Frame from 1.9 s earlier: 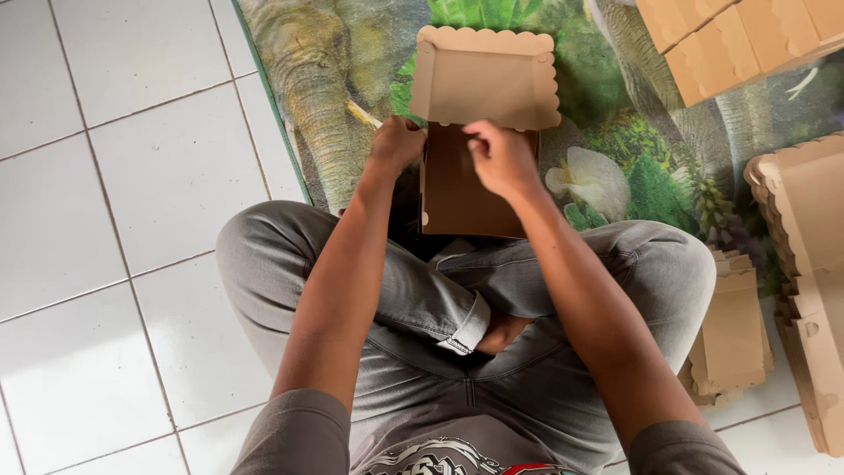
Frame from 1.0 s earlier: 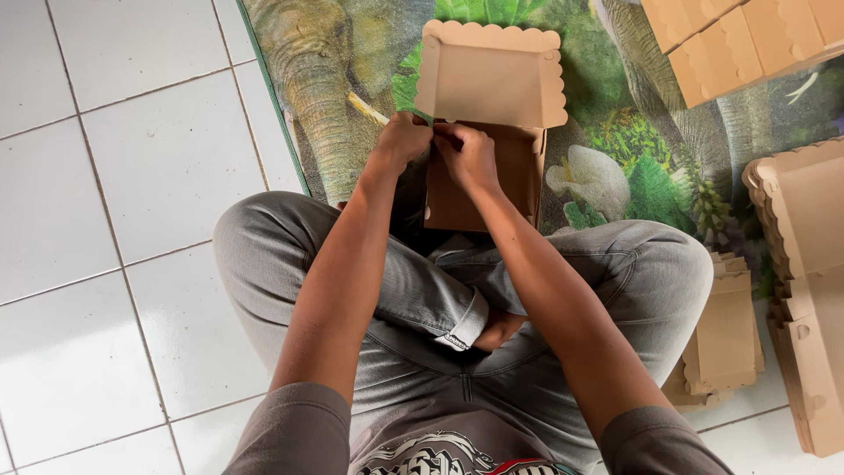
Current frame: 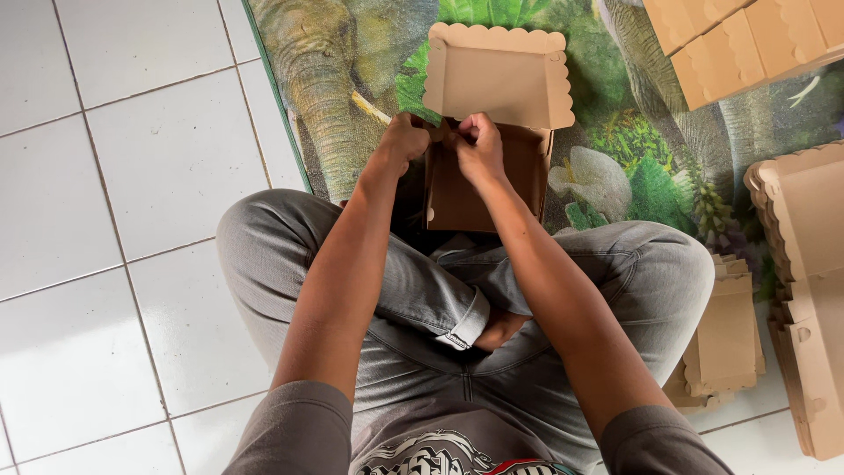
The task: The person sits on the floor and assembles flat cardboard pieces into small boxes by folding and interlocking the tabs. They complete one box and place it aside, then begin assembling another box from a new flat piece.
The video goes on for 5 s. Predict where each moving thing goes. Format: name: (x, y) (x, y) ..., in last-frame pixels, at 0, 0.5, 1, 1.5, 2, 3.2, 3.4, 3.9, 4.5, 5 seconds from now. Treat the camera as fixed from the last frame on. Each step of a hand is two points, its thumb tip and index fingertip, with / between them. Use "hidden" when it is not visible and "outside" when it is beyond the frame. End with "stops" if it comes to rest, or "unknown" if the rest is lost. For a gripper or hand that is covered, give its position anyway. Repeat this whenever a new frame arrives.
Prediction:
brown cardboard box with scalloped lid: (492, 129) (493, 128) (493, 130) (495, 129) (495, 129) (484, 125) (485, 123) (491, 114) (478, 150) (459, 133)
left hand: (419, 144)/(422, 131) (424, 137)/(427, 135) (433, 134)/(430, 135) (442, 128)/(429, 128) (438, 137)/(433, 147) (439, 102)/(415, 110) (425, 90)/(404, 77) (418, 107)/(417, 82) (474, 150)/(437, 125) (520, 163)/(514, 134)
right hand: (452, 135)/(459, 129) (444, 134)/(444, 129) (445, 134)/(443, 135) (443, 132)/(445, 140) (440, 141)/(446, 145) (548, 76)/(542, 66) (566, 109)/(576, 96) (552, 119)/(566, 100) (549, 117)/(528, 103) (525, 122)/(512, 91)

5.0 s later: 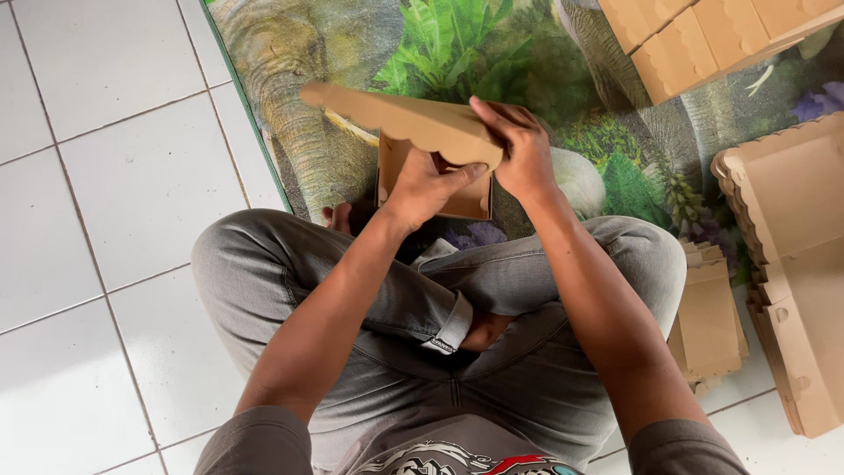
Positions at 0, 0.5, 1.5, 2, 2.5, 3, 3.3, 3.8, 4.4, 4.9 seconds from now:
brown cardboard box with scalloped lid: (425, 142) (410, 139) stops
left hand: (486, 168)/(478, 139) (486, 149)/(462, 122) (466, 137)/(446, 154) (475, 149)/(432, 164) (469, 152)/(462, 157) (464, 153)/(460, 158) (462, 151)/(468, 143) (457, 140)/(459, 147) (457, 135)/(452, 155) (462, 140)/(459, 142)
right hand: (488, 127)/(471, 99) (484, 129)/(471, 97) (491, 127)/(492, 123) (484, 132)/(484, 131) (482, 137)/(479, 137) (489, 129)/(484, 135) (486, 129)/(487, 132) (481, 130)/(482, 132) (478, 143)/(483, 111) (467, 148)/(476, 116)

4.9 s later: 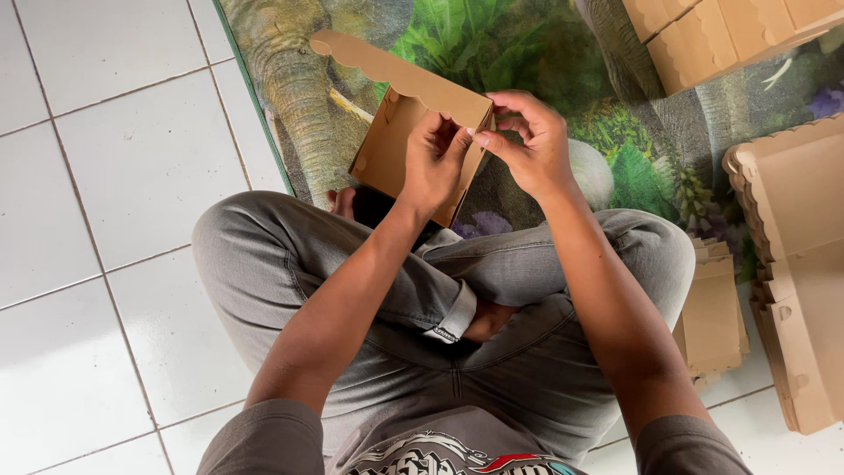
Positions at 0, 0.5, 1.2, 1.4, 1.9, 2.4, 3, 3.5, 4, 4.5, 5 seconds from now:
brown cardboard box with scalloped lid: (414, 124) (415, 123) (410, 114) (407, 114) (436, 109) (465, 115) (479, 136) stops
left hand: (472, 126)/(469, 128) (465, 133)/(474, 139) (475, 127)/(464, 151) (468, 123)/(468, 137) (451, 99)/(435, 86) (409, 71)/(382, 34) (459, 105)/(458, 97) (470, 116)/(483, 109) (460, 101)/(463, 99) (463, 107)/(471, 101) (465, 109)/(472, 106)
right hand: (477, 134)/(488, 101) (476, 130)/(490, 98) (491, 118)/(485, 103) (472, 140)/(473, 106) (507, 130)/(505, 119) (545, 99)/(536, 88) (470, 167)/(454, 176) (497, 130)/(493, 147) (495, 113)/(510, 113) (492, 115)/(495, 116) (487, 118)/(491, 122)

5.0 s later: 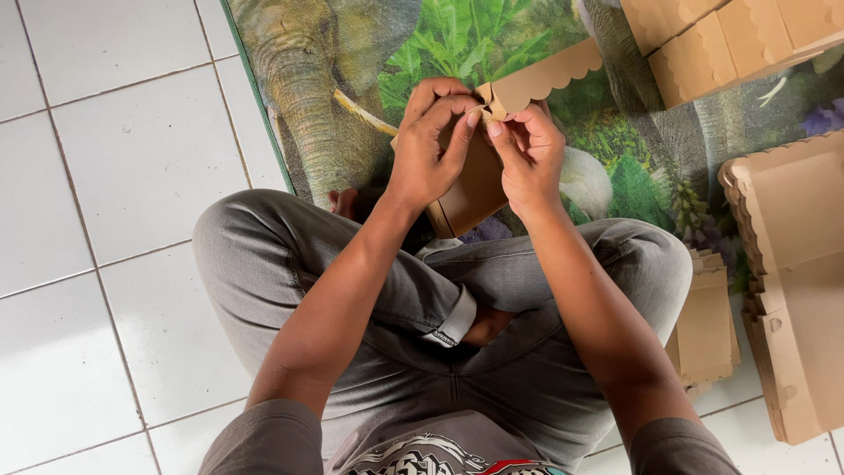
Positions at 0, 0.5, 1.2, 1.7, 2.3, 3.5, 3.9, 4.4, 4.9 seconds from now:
left hand: (474, 112)/(480, 110) (469, 112)/(476, 108) (473, 113)/(480, 111) (479, 123)/(484, 122) (481, 124)/(480, 130) (477, 118)/(478, 114) (483, 121)/(484, 119) (488, 136)/(493, 131) (449, 97)/(450, 62)
right hand: (494, 123)/(497, 127) (492, 123)/(496, 124) (500, 124)/(491, 121) (494, 126)/(492, 125) (503, 121)/(499, 124) (489, 120)/(485, 116) (496, 117)/(488, 108) (502, 118)/(496, 105) (459, 152)/(462, 110)

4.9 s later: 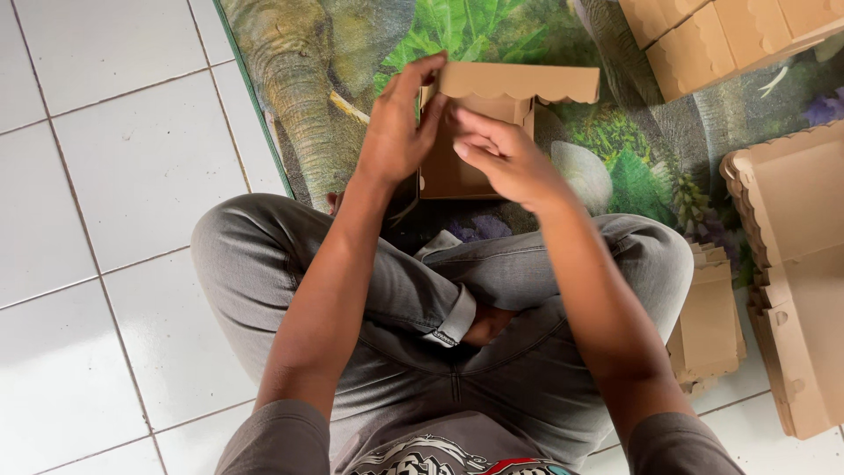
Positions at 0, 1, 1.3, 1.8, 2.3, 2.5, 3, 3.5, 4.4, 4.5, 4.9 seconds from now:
brown cardboard box with scalloped lid: (488, 125) (480, 118) (475, 114) (472, 148) (485, 159) (483, 155) (482, 128) (477, 130) (479, 114) (479, 116) (474, 121)
left hand: (445, 96)/(444, 61) (425, 93)/(420, 99) (408, 104)/(403, 85) (405, 124)/(409, 107) (439, 155)/(392, 171) (443, 173)/(401, 181) (438, 152)/(393, 153) (424, 160)/(391, 158) (431, 134)/(415, 152) (430, 142)/(414, 157) (432, 155)/(410, 160)
right hand: (456, 151)/(458, 108) (542, 94)/(533, 106) (540, 105)/(534, 116) (568, 144)/(548, 100) (529, 159)/(548, 180) (510, 164)/(527, 182) (506, 155)/(521, 166) (507, 164)/(519, 171) (522, 129)/(530, 145) (521, 134)/(531, 147) (510, 143)/(535, 157)

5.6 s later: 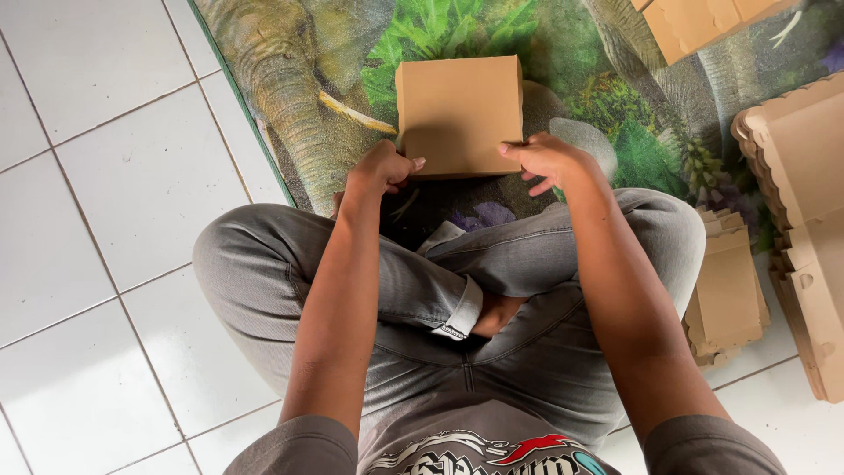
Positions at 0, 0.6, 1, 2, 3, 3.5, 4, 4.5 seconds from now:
brown cardboard box with scalloped lid: (460, 116) (466, 119) (477, 82) outside outside stops
flat folded cardboard box blank: (725, 290) (725, 290) (725, 290) (725, 290) (742, 293) (689, 316) (746, 127) (492, 142)
left hand: (426, 162)/(393, 157) (431, 159)/(406, 151) (452, 116)/(432, 125) (578, 51)/(552, 43) (447, 187)/(426, 158) (436, 186)/(418, 151) (426, 192)/(417, 157) (475, 132)/(470, 137)
right hand: (494, 143)/(517, 152) (497, 147)/(511, 139) (540, 109)/(551, 94) (588, 21)/(622, 32) (745, 265)/(796, 246) (717, 332)/(749, 346) (817, 176)/outside (523, 136)/(548, 103)

